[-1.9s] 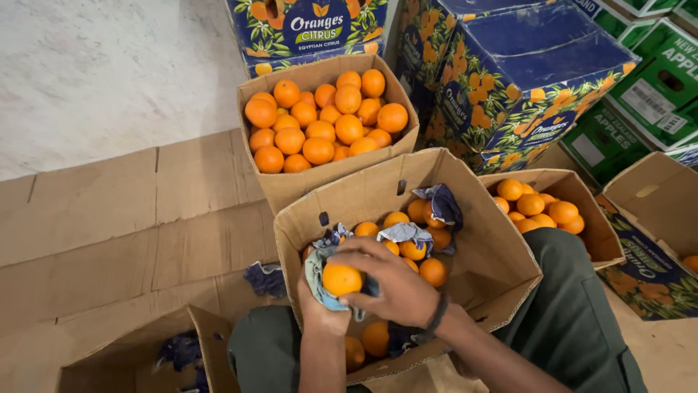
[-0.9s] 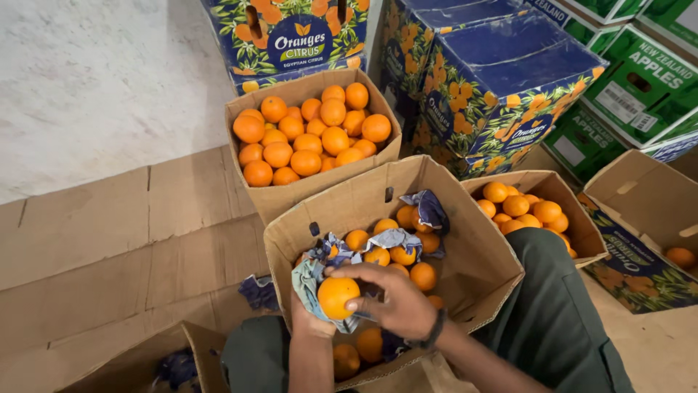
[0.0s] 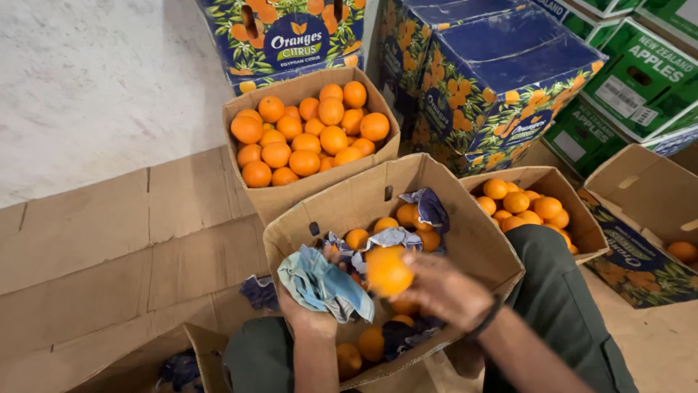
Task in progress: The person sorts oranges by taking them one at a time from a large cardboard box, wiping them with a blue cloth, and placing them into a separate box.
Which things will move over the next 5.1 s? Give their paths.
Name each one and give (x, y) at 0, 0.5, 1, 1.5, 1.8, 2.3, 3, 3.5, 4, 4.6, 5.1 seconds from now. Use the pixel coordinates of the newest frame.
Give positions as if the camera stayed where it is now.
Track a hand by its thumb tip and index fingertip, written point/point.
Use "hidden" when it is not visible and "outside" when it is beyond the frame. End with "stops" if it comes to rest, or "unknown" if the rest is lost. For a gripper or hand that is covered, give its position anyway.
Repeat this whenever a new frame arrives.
light blue cloth: (322, 284) (322, 274) (310, 272) (287, 270) (298, 263) (303, 270) (300, 276) (313, 273) (289, 276) (295, 279) (289, 274)
orange: (388, 273) (529, 190) (540, 223) stops
orange: hidden hidden hidden hidden hidden (365, 226) (324, 272) (334, 285) (308, 279) (318, 284) (308, 277)
left hand: (285, 268)/(309, 248) (292, 262)/(310, 243) (274, 269)/(289, 242) (250, 274)/(263, 244) (262, 267)/(273, 238) (263, 274)/(276, 245) (286, 265)/(303, 246) (298, 259)/(322, 252) (276, 266)/(292, 254) (281, 265)/(302, 259) (275, 263)/(296, 253)
right hand: (409, 258)/(389, 259) (511, 199)/(493, 191) (404, 232)/(398, 213) (331, 310)/(322, 297) (342, 327)/(338, 309) (364, 246)/(370, 210) (332, 298)/(318, 249) (343, 261)/(336, 284) (319, 303)/(303, 263) (339, 266)/(326, 289) (315, 298)/(314, 264)

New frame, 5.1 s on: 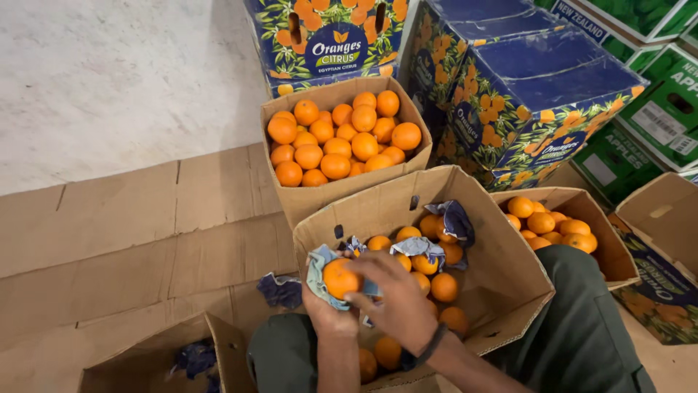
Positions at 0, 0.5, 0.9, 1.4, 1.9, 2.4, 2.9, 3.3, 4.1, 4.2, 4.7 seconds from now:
light blue cloth: (321, 274) (316, 278) (316, 279) (324, 280) (328, 281) (330, 280) (346, 276) (354, 274) (352, 274) (348, 274) (340, 272)
orange: (341, 278) (338, 280) (339, 281) (345, 284) (359, 301) (355, 290) (419, 283) (552, 201) hidden hidden hidden
left hand: (307, 262)/(329, 253) (302, 269)/(327, 258) (304, 272)/(325, 255) (308, 272)/(322, 262) (310, 267)/(325, 259) (318, 266)/(331, 260) (305, 263)/(337, 239) (307, 262)/(339, 236) (305, 262)/(337, 237) (304, 262)/(329, 236) (300, 263)/(322, 235)
right hand: (349, 299)/(350, 265) (343, 283)/(345, 268) (360, 272)/(351, 283) (343, 307)/(356, 269) (370, 305)/(362, 276) (359, 311)/(354, 266) (429, 291)/(415, 261) (571, 200)/(563, 196) (614, 211)/(582, 211) (614, 207)/(581, 206) (416, 255)/(409, 244)

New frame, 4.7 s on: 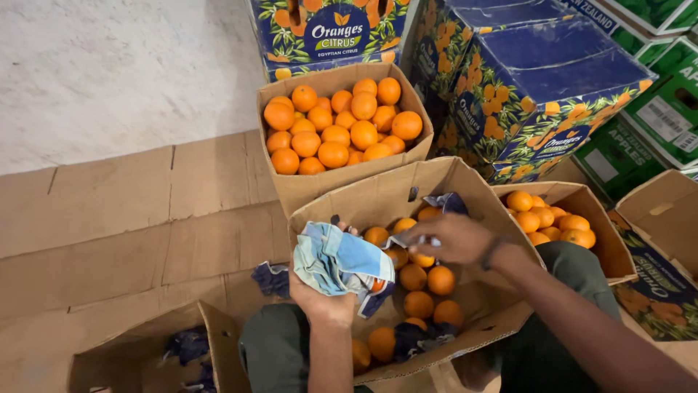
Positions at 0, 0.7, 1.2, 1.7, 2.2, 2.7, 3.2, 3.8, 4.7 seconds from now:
light blue cloth: (337, 261) (327, 255) (328, 258) (338, 260) (353, 260) (338, 261) (342, 264) (335, 264) (348, 265)
orange: hidden hidden (396, 254) (438, 249) (404, 232) (361, 268) (365, 277) (361, 272) (370, 274)
purple paper wrapper: (375, 298) (372, 266) (369, 239) (414, 295) (394, 303) stops
left hand: (297, 252)/(319, 224) (280, 252)/(301, 220) (281, 255)/(303, 224) (293, 257)/(316, 227) (309, 245)/(339, 223) (325, 245)/(348, 240) (333, 245)/(358, 252) (324, 245)/(348, 245) (340, 246)/(359, 242)
right hand: (415, 245)/(408, 234) (366, 292)/(352, 279) (394, 276)/(386, 235) (435, 251)/(425, 240) (412, 253)/(412, 210) (365, 291)/(369, 245) (384, 256)/(364, 268) (370, 284)/(367, 257) (369, 298)/(372, 250)

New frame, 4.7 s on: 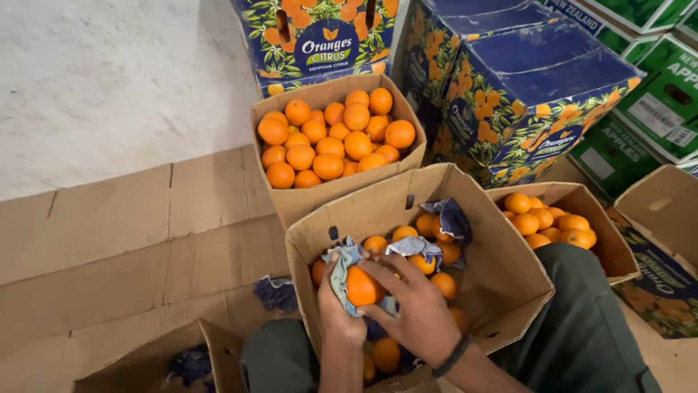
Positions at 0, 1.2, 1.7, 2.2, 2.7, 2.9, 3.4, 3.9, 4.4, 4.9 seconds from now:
orange: (363, 285) (361, 283) (360, 281) (363, 294) (364, 289) (361, 284) (368, 297) (370, 283) (371, 307) (539, 193)
left hand: (333, 258)/(352, 252) (331, 258)/(357, 236) (323, 258)/(341, 251) (320, 262)/(334, 259) (331, 256)/(356, 249) (330, 255)/(348, 248) (330, 260)/(341, 259) (334, 256)/(351, 249) (328, 263)/(341, 260) (311, 264)/(333, 248)
right hand: (363, 310)/(362, 261) (355, 316)/(377, 259) (356, 302)/(379, 265) (363, 312)/(372, 272) (396, 302)/(360, 275) (381, 304)/(370, 261) (378, 322)/(365, 271) (382, 290)/(378, 256) (379, 314)/(365, 281) (565, 207)/(526, 197)

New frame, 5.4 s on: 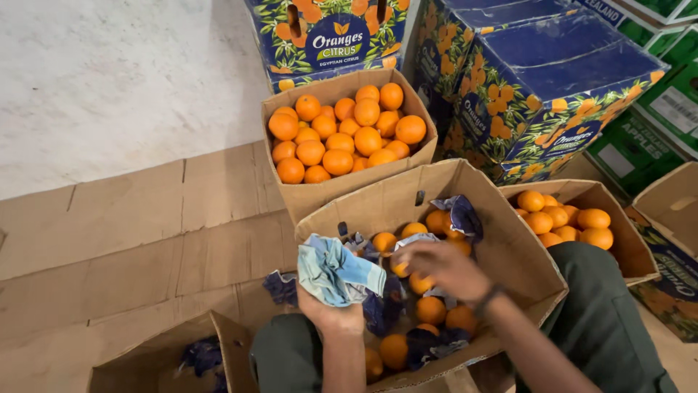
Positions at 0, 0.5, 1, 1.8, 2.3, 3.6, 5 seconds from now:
light blue cloth: (336, 271) (329, 274) (332, 273) (359, 272) (355, 276) (345, 274) (341, 280)
orange: (372, 365) (372, 365) (387, 331) (415, 269) (382, 284) (376, 297) (371, 291)
left hand: (302, 268)/(316, 244) (293, 261)/(307, 249) (294, 270)/(308, 243) (323, 260)/(343, 240) (343, 262)/(364, 249) (327, 259)/(350, 257) (331, 264)/(353, 261)
right hand: (403, 260)/(395, 259) (361, 366)/(349, 347) (364, 355)/(339, 324) (429, 269)/(410, 250) (384, 313)/(383, 261) (383, 306)/(378, 272) (378, 318)/(375, 272)

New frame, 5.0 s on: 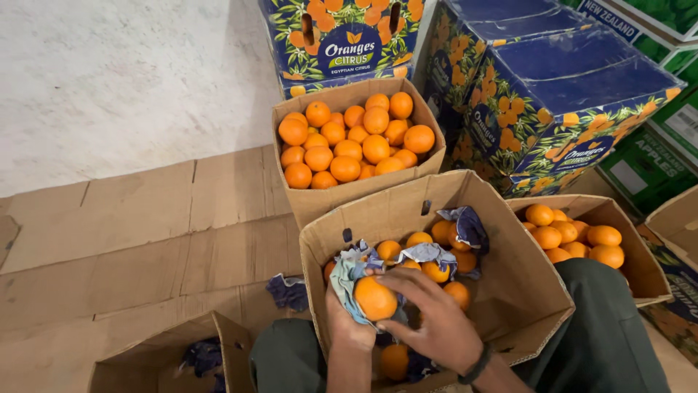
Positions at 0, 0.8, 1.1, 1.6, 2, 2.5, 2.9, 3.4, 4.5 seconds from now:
light blue cloth: (346, 284) (348, 282) (353, 284) (343, 284) (354, 284) (372, 287) (338, 281) (361, 281) (369, 283)
orange: (375, 298) (375, 294) (378, 295) (372, 294) (377, 296) (392, 303) (367, 286) (384, 289) (399, 281)
left hand: (336, 268)/(358, 265) (333, 264)/(358, 260) (341, 265)/(370, 263) (336, 270)/(360, 262) (340, 264)/(367, 266) (360, 267)/(375, 259) (339, 263)/(358, 260) (352, 264)/(372, 253) (351, 263)/(372, 256)
right hand: (381, 326)/(381, 279) (370, 314)/(384, 278) (387, 286)/(380, 286) (381, 321)/(379, 270) (374, 322)/(384, 284) (406, 277)/(401, 330) (366, 315)/(388, 275) (378, 309)/(389, 263) (396, 305)/(407, 262)

